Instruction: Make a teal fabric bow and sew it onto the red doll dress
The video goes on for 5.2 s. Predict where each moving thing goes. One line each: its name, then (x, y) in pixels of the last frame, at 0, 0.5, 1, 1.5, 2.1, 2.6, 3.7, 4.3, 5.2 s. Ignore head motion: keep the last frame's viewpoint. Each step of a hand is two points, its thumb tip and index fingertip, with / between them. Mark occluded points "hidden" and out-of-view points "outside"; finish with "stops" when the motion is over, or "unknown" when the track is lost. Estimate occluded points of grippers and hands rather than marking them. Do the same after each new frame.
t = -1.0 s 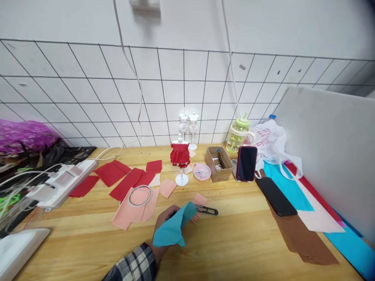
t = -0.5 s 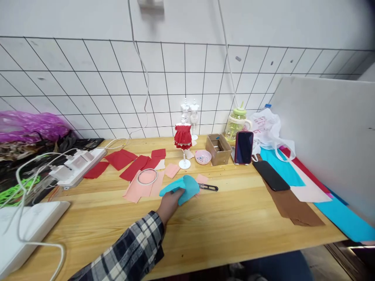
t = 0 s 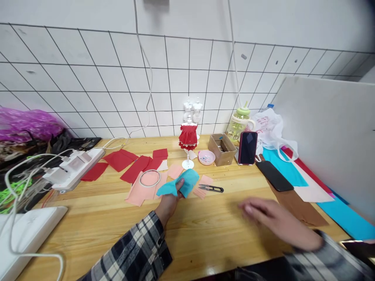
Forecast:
teal fabric sheet: (182, 184) (171, 178) (169, 172) (171, 172) (176, 170) (178, 171) (176, 172) (173, 173) (177, 175)
black thread snips: (212, 188) (211, 183) (194, 186) (191, 190) stops
left hand: (184, 179)/(188, 177) (183, 184)/(178, 174) (180, 181)/(175, 173) (182, 180)/(180, 175) (185, 182)/(184, 177) (188, 182)/(185, 175) (186, 182)/(186, 177) (183, 182)/(181, 180) (187, 183)/(183, 174)
right hand: (242, 209)/(238, 213) (212, 187)/(217, 186) (197, 184)/(192, 193) (192, 189)/(192, 199) (194, 187)/(193, 197) (192, 187)/(193, 196) (192, 188)/(194, 197) (191, 191)/(194, 200) (193, 188)/(194, 198)

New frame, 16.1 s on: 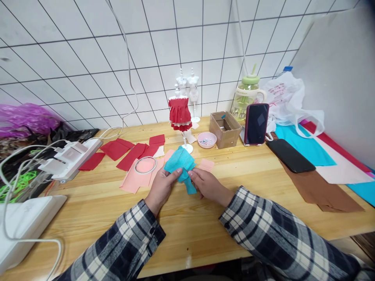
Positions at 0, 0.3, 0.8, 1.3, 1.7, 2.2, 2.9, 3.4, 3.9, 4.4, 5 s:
teal fabric sheet: (180, 165) (180, 166) (182, 166) (183, 166) (185, 170) (185, 170) (186, 171) (186, 172) (187, 173) (187, 175) (189, 179)
right hand: (187, 172)/(191, 183) (188, 173)/(190, 183) (187, 173)/(190, 183) (187, 173)/(190, 183) (188, 171)/(184, 179) (187, 172)/(186, 181) (187, 172)/(189, 183) stops

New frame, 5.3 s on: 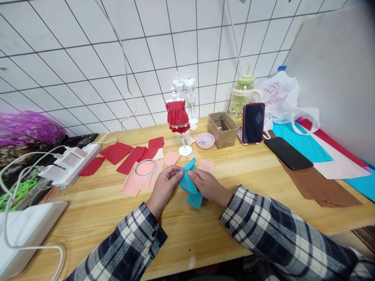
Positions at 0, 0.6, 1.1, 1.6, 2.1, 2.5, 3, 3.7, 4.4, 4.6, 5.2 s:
teal fabric sheet: (189, 183) (190, 183) (189, 183) (189, 185) (151, 171) stops
black thread snips: (187, 172) (188, 172) (188, 172) (187, 171) (196, 172) (196, 170) (198, 166) (197, 160) (189, 175) stops
small teal fabric strip: hidden hidden hidden hidden (191, 168) (184, 175) (186, 180) (179, 179) (179, 175) stops
left hand: (185, 172)/(183, 171) (186, 172)/(183, 172) (184, 172)/(182, 171) (185, 171)/(182, 171) (143, 158)/(140, 153) (177, 171)/(177, 162) (183, 179)/(186, 174) (182, 173)/(183, 171) (183, 176)/(182, 167) stops
right hand: (188, 172)/(191, 182) (188, 172)/(191, 182) (188, 172)/(193, 183) (188, 171)/(193, 183) (200, 177)/(196, 172) (192, 175)/(192, 175) (191, 171)/(193, 174) (199, 160)/(196, 166) (191, 172)/(192, 184) stops

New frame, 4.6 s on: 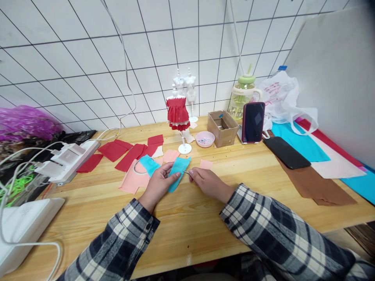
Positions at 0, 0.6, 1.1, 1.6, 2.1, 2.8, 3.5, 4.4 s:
left hand: (183, 173)/(181, 165) (184, 174)/(183, 164) (185, 174)/(184, 165) (185, 175)/(184, 165) (185, 175)/(184, 164) (186, 176)/(185, 165) (188, 177)/(188, 169) (188, 177)/(189, 169)

